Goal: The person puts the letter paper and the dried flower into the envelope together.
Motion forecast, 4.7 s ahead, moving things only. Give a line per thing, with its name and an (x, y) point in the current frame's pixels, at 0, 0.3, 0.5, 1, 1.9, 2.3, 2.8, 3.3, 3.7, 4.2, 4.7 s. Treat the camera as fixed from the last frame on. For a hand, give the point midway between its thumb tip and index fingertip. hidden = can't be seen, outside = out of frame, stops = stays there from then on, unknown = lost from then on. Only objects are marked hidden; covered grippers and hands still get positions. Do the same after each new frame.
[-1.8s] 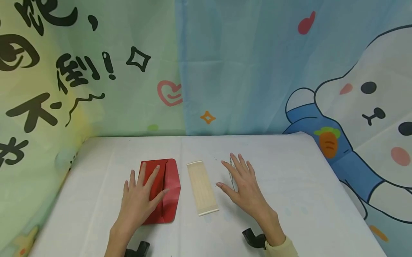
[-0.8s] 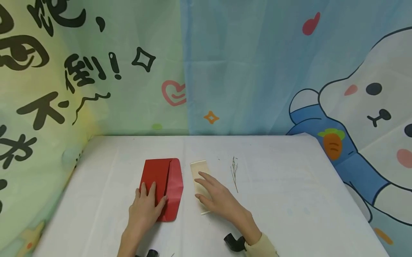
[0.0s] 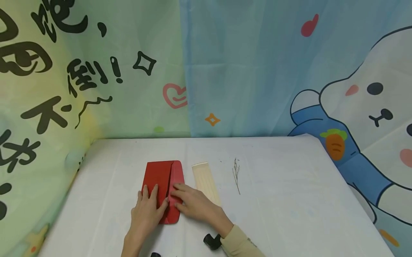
left hand: (171, 191) (172, 189) (175, 188) (177, 193) (177, 203) stops

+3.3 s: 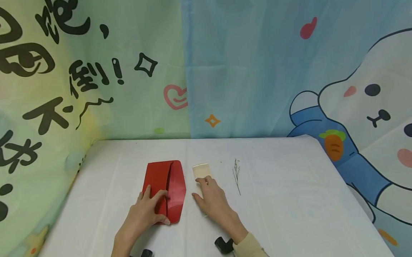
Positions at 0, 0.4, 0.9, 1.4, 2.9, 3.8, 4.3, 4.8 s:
cream folded letter paper: (207, 188) (207, 189) (208, 190) (207, 190) (186, 190) (175, 189) (170, 190) (168, 188)
right hand: (204, 185) (214, 187) (215, 189) (218, 182) (203, 181) (191, 181) (185, 182) (180, 184)

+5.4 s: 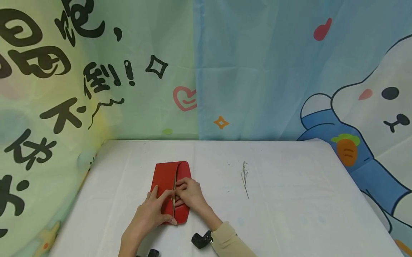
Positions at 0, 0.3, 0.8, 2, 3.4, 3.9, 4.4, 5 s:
dried flower sprig: (245, 180) (245, 180) (245, 180) (246, 176) (227, 180) (217, 183) (203, 186) (184, 186)
right hand: (186, 186) (186, 186) (199, 184) (253, 174) (233, 179) (223, 181) (210, 184) (193, 187)

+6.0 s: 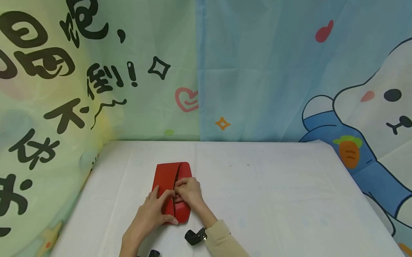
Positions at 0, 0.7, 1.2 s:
right hand: (185, 186) (189, 184) (198, 182)

